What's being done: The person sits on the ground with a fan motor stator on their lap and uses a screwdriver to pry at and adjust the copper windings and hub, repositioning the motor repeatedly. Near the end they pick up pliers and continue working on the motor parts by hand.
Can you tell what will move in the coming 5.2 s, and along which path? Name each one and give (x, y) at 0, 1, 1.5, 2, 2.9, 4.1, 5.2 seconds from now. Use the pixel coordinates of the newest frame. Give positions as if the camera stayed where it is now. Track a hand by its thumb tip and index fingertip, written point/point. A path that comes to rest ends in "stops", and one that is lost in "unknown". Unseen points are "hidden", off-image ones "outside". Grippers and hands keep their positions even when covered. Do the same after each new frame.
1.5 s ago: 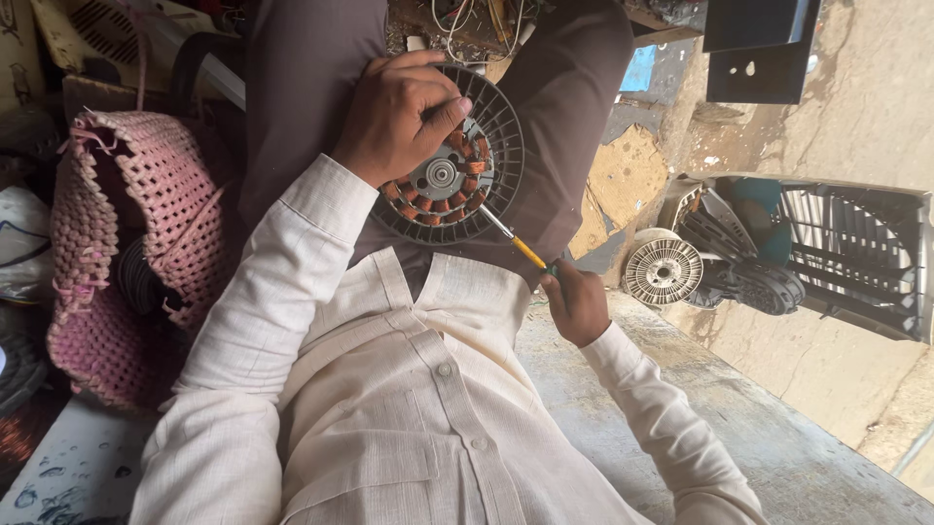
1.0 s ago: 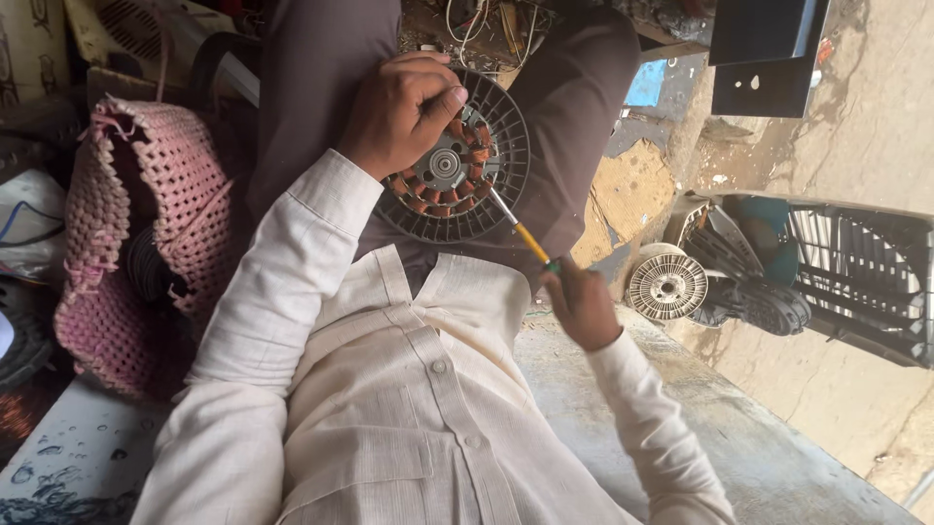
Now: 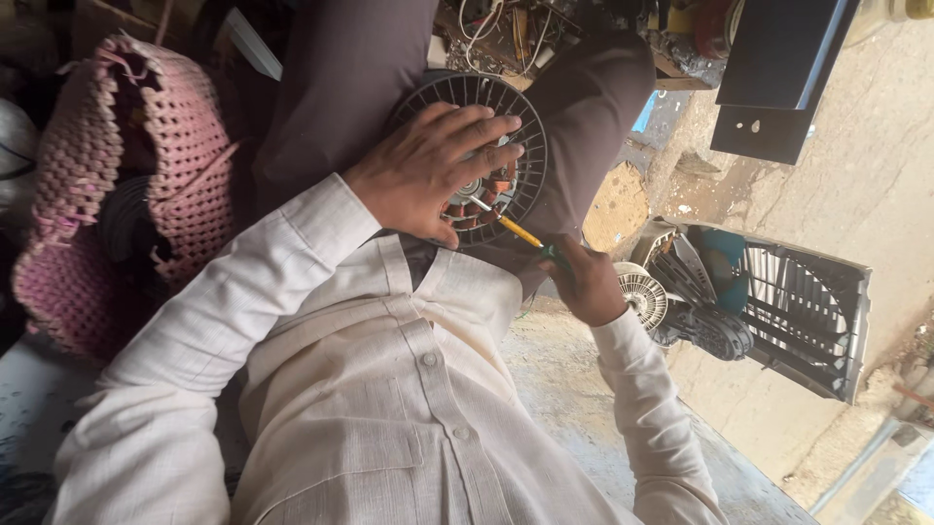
green and yellow screwdriver: (525, 235) (525, 241) (523, 234) (522, 234) (523, 241) (499, 280) (545, 231)
left hand: (453, 246)/(517, 152) (479, 229)/(518, 149) (474, 222)/(510, 152) (475, 217)/(509, 150) (474, 219)/(509, 158) (471, 212)/(503, 127) (458, 224)/(512, 142)
right hand: (543, 264)/(546, 240) (561, 280)/(563, 287) (543, 267)/(550, 258) (533, 257)/(537, 240) (542, 265)/(544, 259) (529, 308)/(512, 318) (625, 254)/(610, 256)

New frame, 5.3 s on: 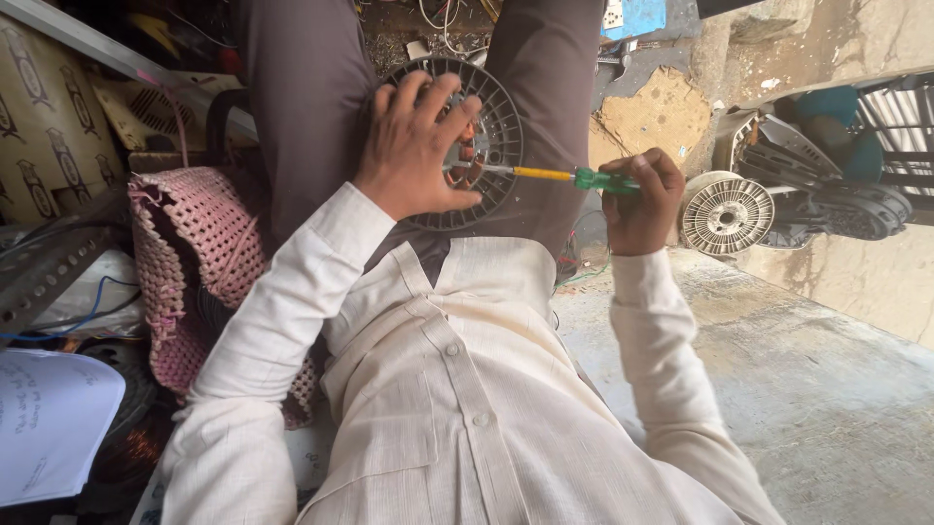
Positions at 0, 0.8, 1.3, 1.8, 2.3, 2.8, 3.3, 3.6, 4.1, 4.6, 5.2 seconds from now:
fan motor stator in round black housing: (441, 143) (440, 138) (441, 135) (440, 135) (440, 139) (448, 135) (471, 122) (472, 119) (470, 121) (471, 119) (460, 109)
green and yellow screwdriver: (555, 175) (548, 175) (548, 179) (547, 156) (554, 163) (557, 164) (576, 151) (577, 146) (575, 150) (575, 146) hidden
left hand: (467, 197)/(475, 106) (476, 173)/(466, 93) (475, 183)/(479, 106) (477, 170)/(472, 92) (479, 170)/(464, 91) (491, 166)/(480, 87) (516, 160)/(506, 69) (518, 161)/(506, 67) (513, 159)/(507, 74) (516, 155)/(511, 66) (522, 108)/(497, 49)
right hand: (640, 160)/(638, 171) (681, 179)/(661, 193) (644, 178)/(638, 183) (604, 151)/(622, 117) (532, 293)/(544, 260) (578, 256)/(573, 222) (573, 264)/(565, 237) (573, 261)/(562, 236) (595, 275)/(577, 252) (630, 344)/(591, 333) (376, 274)/(325, 257)

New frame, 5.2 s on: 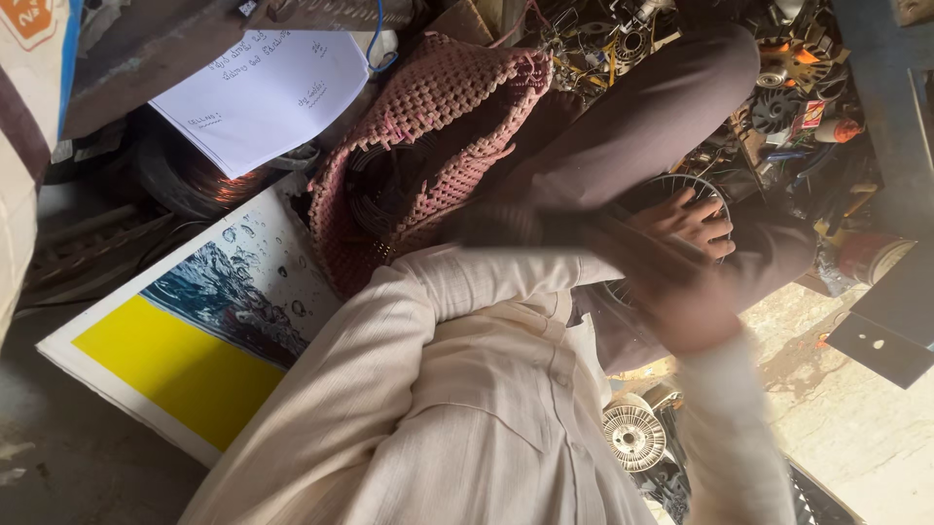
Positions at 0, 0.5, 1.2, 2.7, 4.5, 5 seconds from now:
fan motor stator in round black housing: (671, 233) (669, 238) (661, 243) (664, 245) (638, 246) (638, 251)
green and yellow screwdriver: hidden hidden (704, 328) (671, 329) (784, 231) (791, 217)
black smartphone: (562, 233) (406, 174) (392, 170) stops
left hand: (710, 277)/(742, 236) (686, 272)/(738, 234) (658, 288)/(719, 251) (635, 292)/(712, 269) (732, 235)/(718, 226) (735, 235)/(720, 219)
right hand: (601, 285)/(601, 244) (461, 207)/(446, 193) (738, 333)/(768, 338) (665, 371)/(674, 339) (926, 166)/(889, 186) unknown

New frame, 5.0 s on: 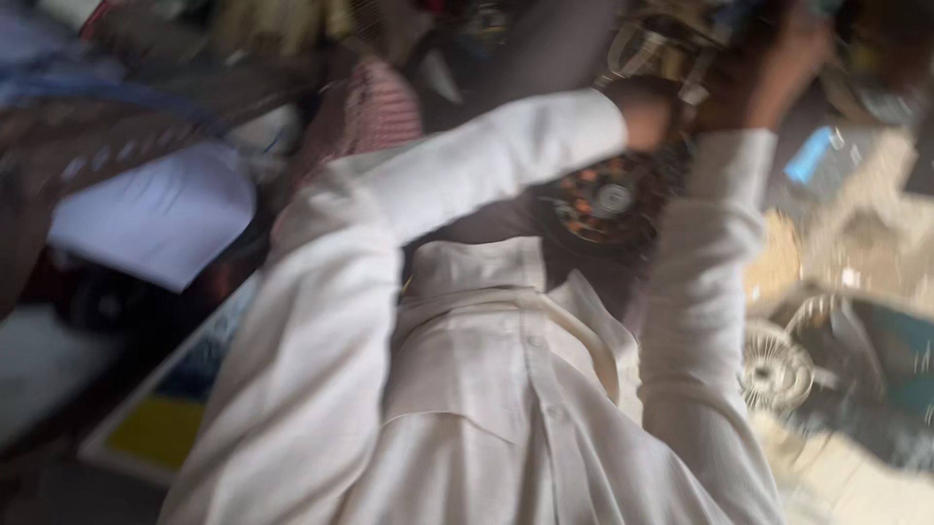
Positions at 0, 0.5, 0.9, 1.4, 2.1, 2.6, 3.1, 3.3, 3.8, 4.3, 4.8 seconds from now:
fan motor stator in round black housing: (613, 187) (621, 193) (616, 195) (605, 199) (607, 179) (623, 159) (616, 168) (601, 181) (606, 179) stops
green and yellow screwdriver: (745, 81) (763, 61) (773, 67) (765, 93) (725, 193) (735, 227) (724, 217) (714, 225) (694, 234) (693, 239) (675, 260)
left hand: (705, 125)/(688, 114) (707, 101)/(706, 105) (697, 103)/(698, 98) (715, 100)/(686, 107) (599, 258)/(663, 171) (582, 215)/(687, 167) (703, 112)/(690, 83) (666, 129)/(656, 103) (577, 254)/(650, 168) (584, 244)/(678, 172) (570, 225)/(681, 175)

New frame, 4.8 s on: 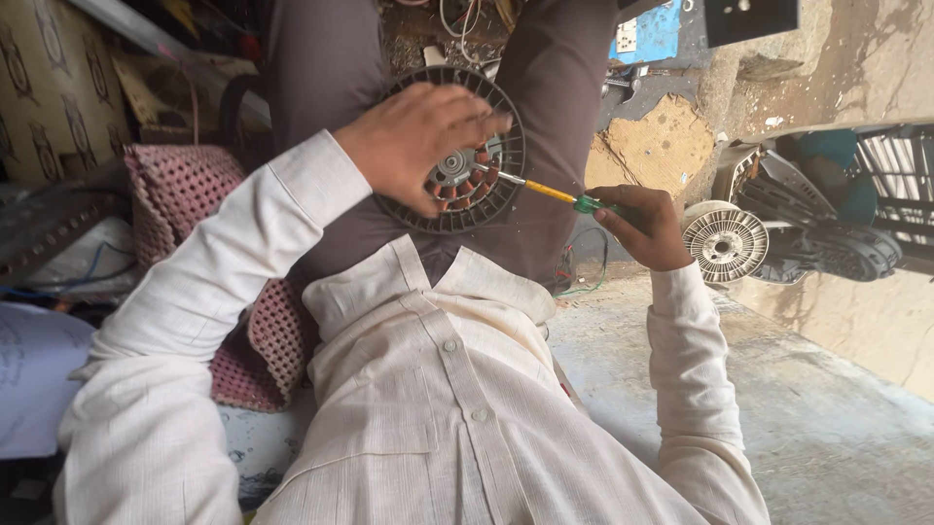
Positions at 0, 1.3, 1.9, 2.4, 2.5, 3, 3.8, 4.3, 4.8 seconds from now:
green and yellow screwdriver: (558, 194) (528, 240) (538, 231) (525, 236) (519, 234) (514, 236) (554, 251) (551, 249) (553, 260)
left hand: (435, 209)/(504, 118) (492, 218)/(463, 119) (481, 200)/(496, 155) (481, 193)/(489, 146) (480, 191)/(489, 141) (483, 190)/(495, 149) (455, 102)/(461, 78) (446, 107)/(441, 87) (453, 249)/(486, 159)
right hand: (596, 213)/(591, 194) (555, 267)/(536, 239) (592, 260)/(546, 226) (557, 279)/(535, 242) (553, 276)/(529, 238) (541, 284)/(521, 246) (588, 295)/(565, 256) (586, 294)/(563, 256) (589, 300)/(566, 265)

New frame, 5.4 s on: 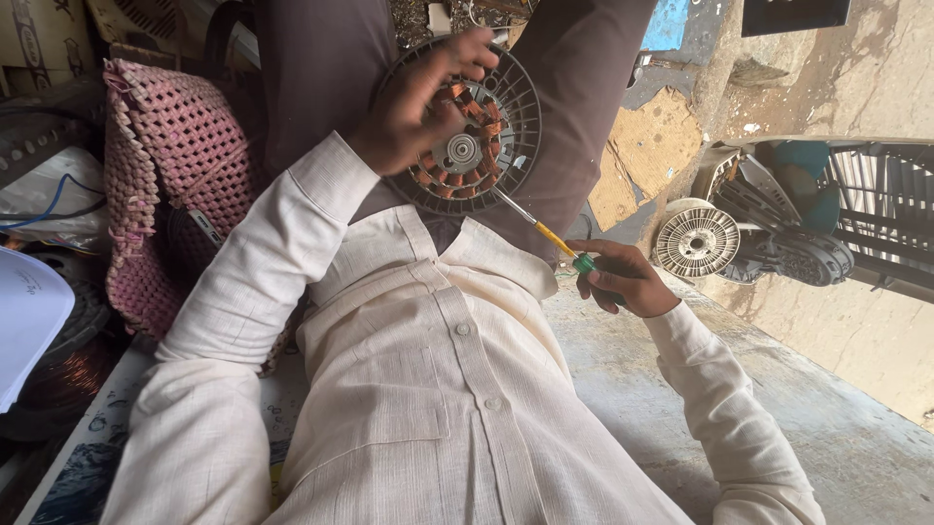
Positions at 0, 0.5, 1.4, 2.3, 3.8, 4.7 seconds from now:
fan motor stator in round black housing: (460, 131) (458, 123) (458, 114) (457, 111) (451, 112) (453, 117)
green and yellow screwdriver: (559, 242) (536, 242) (536, 231) (554, 208) (541, 228) (532, 232)
left hand: (457, 129)/(488, 46) (458, 113)/(486, 64) (502, 121)/(494, 72) (513, 125)/(495, 71) (503, 131)/(487, 82) (474, 180)/(494, 116)
right hand: (591, 275)/(572, 247) (557, 284)/(552, 248) (557, 273)/(548, 228) (570, 252)/(563, 209) (557, 235)/(534, 240) (543, 235)/(557, 262)

